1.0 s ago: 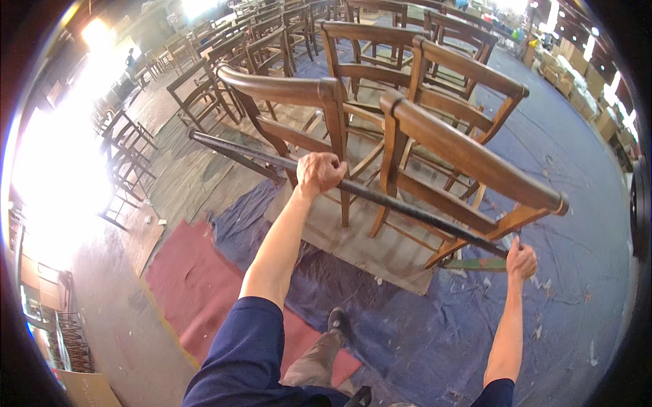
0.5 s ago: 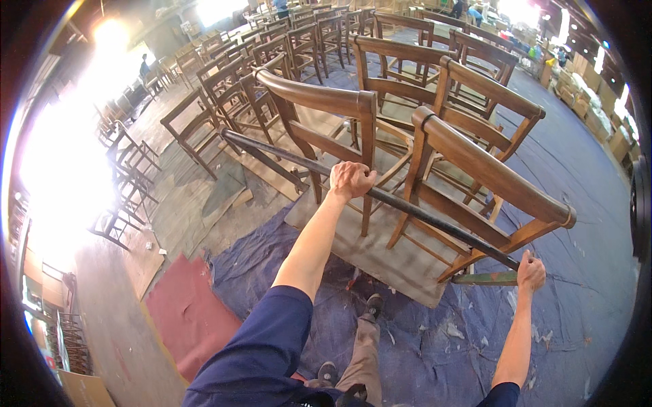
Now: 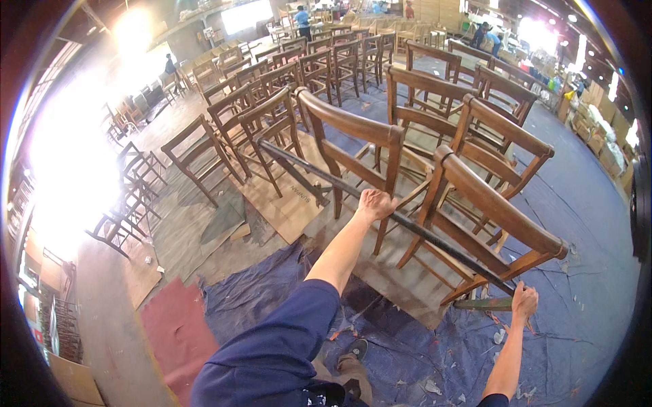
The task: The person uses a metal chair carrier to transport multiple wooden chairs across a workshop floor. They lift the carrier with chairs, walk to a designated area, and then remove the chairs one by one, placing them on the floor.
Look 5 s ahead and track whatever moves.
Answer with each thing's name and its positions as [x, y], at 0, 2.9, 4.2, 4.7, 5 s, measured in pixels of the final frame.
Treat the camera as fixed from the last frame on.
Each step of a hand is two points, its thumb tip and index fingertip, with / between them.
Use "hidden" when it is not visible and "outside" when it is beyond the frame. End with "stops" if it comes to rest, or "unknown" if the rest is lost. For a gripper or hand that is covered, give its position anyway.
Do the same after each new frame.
flatbed chair cart with metal handle: [418, 242] [479, 234] stops
left hand: [394, 200]/[380, 206] [364, 91]/[370, 89] [394, 169]/[393, 171] [423, 146]/[423, 148] [391, 159]/[388, 161]
right hand: [524, 282]/[525, 290] [428, 216]/[432, 219] [458, 105]/[464, 109] unknown

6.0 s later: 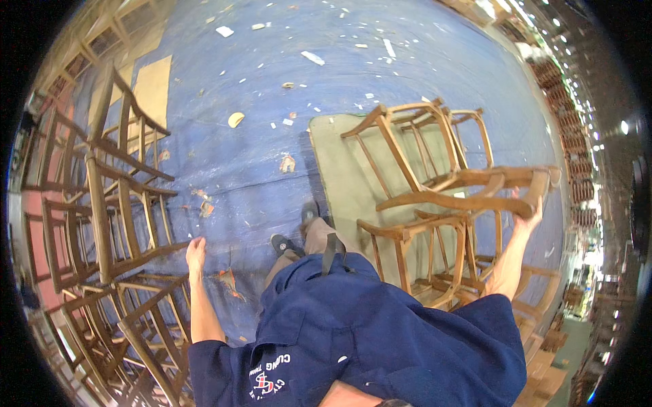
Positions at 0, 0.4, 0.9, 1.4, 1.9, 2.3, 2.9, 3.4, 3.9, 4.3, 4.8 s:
wooden chair frame: [433, 168] [431, 164] [420, 138] [398, 96] [340, 51] [244, 70] [203, 99] [220, 87] [233, 92] [228, 98] [231, 98]
wooden chair frame: [474, 158] [474, 158] [474, 158] [474, 158] [474, 158] [474, 158] [474, 158] [474, 158] [474, 158] [467, 156] [460, 142]
left hand: [207, 241]/[205, 240] [220, 243]/[215, 247] [239, 164]/[236, 166] [233, 238]/[232, 245] [193, 176]/[196, 181] [215, 225]/[217, 232] [210, 209]/[212, 214] [186, 89]/[188, 96] [218, 88]/[206, 87] [210, 96]/[200, 94] [211, 96]/[200, 95]
right hand: [539, 197]/[529, 191] [529, 204]/[517, 201] [539, 140]/[531, 140] [503, 35]/[500, 38] outside outside [227, 78]/[225, 86] [370, 124]/[378, 132] [527, 205]/[524, 220] [538, 208]/[533, 221] [535, 189]/[525, 183]

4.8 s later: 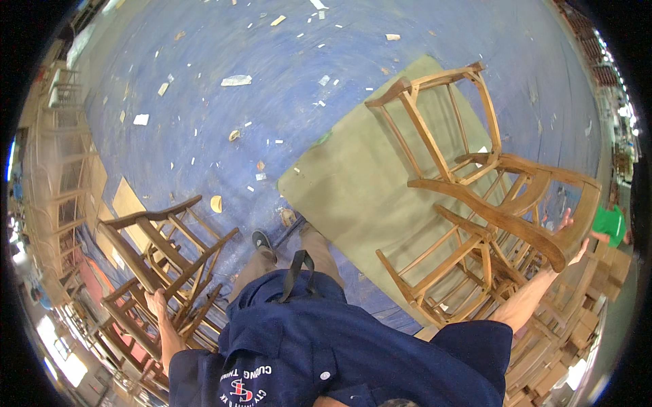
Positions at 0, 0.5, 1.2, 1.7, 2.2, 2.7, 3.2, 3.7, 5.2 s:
wooden chair frame: [173, 254] [166, 255] [154, 276] [157, 274] [157, 272] [179, 259] [193, 270] [225, 274] [225, 274]
wooden chair frame: [474, 158] [446, 147] [312, 100] [201, 144] [215, 171] [250, 204] stops
wooden chair frame: [453, 275] [453, 275] [453, 275] [453, 275] [453, 275] [453, 275] [453, 275] [455, 293] [336, 347]
left hand: [161, 290]/[153, 291] [160, 281]/[152, 280] [162, 268]/[157, 272] [166, 261]/[163, 264] [168, 259]/[163, 263] [170, 248]/[169, 253] [174, 245]/[165, 246] [301, 343]/[301, 343] [315, 354]/[317, 352]
right hand: [586, 243]/[577, 218] [609, 185]/[597, 172] outside [121, 94]/[135, 99] [197, 119]/[198, 127] [289, 206]/[305, 183] [444, 344]/[454, 342] [516, 352]/[521, 347] outside

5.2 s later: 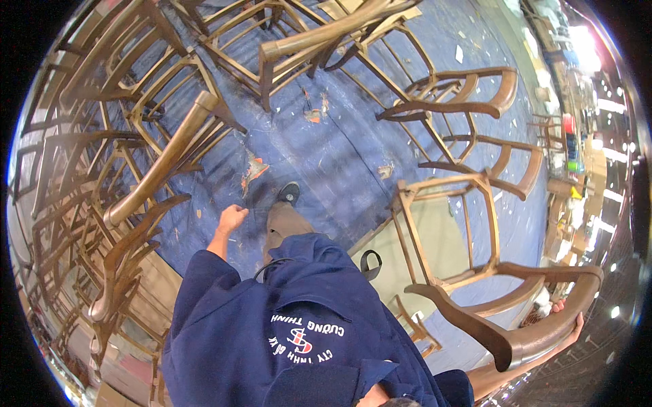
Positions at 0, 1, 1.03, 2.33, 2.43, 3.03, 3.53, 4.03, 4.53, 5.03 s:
wooden chair frame: [474, 265] [363, 149] [361, 148] [346, 141] stops
wooden chair frame: [330, 392] [330, 392] [330, 392] [330, 392] [330, 392] [322, 389] [328, 406] [318, 382] [324, 390] [331, 401]
left hand: [248, 212]/[241, 212] [248, 237]/[240, 237] [250, 232]/[241, 231] [282, 220]/[268, 221] [280, 235]/[267, 234] [321, 239]/[316, 230] [266, 259]/[261, 249] [229, 308]/[222, 301] [231, 325]/[223, 317] [224, 325]/[220, 319]
right hand: [576, 309]/[565, 296] [461, 171]/[448, 162] [458, 172]/[445, 164] [364, 361]/[359, 364] [347, 369]/[342, 373] [315, 350]/[317, 353] outside outside outside outside

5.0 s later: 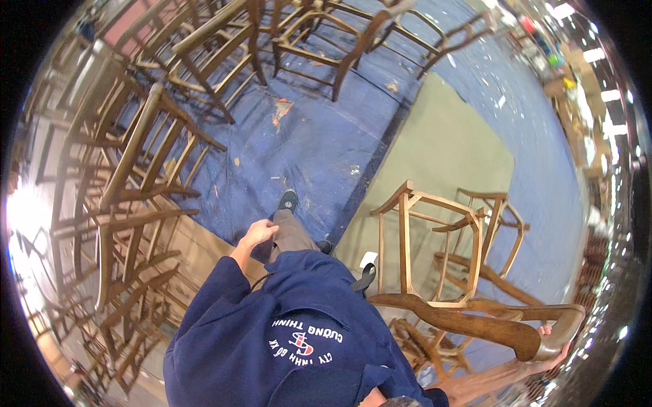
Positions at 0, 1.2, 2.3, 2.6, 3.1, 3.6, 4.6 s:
wooden chair frame: [458, 280] [298, 99] stops
wooden chair frame: [494, 239] [494, 239] [494, 239] [494, 239] [490, 247] [492, 240] [450, 265]
left hand: [277, 229]/[272, 229] [225, 237]/[227, 244] [277, 174]/[273, 173] [253, 237]/[247, 235] [198, 302]/[195, 301] [247, 268]/[241, 263] [337, 243]/[329, 241]
right hand: [559, 332]/[554, 327] [375, 61]/[363, 67] [392, 372]/[388, 375] [494, 337]/[489, 336] [549, 278]/[548, 277] [542, 265]/[535, 256] [512, 362]/[505, 337]

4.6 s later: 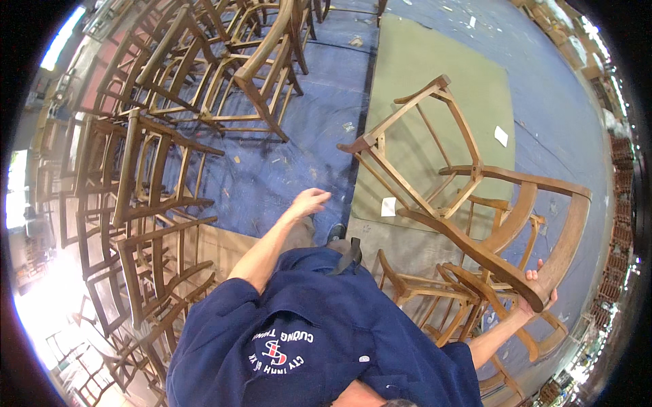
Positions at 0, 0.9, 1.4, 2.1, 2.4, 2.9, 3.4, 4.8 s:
wooden chair frame: [464, 188] [442, 195] [363, 179] [250, 169] [248, 169] stops
left hand: [331, 194]/[327, 195] [350, 187]/[344, 189] [274, 225]/[273, 225] [225, 215]/[229, 215] [255, 263]/[253, 264] [295, 309]/[296, 310] [289, 333]/[294, 330] [277, 368]/[278, 366]
right hand: [556, 291]/[542, 260] [544, 305]/[530, 268] [502, 218]/[445, 182] [248, 196]/[254, 186] [251, 206]/[251, 201] [239, 205]/[251, 211] [220, 320]/[223, 313] [233, 380]/[228, 373]

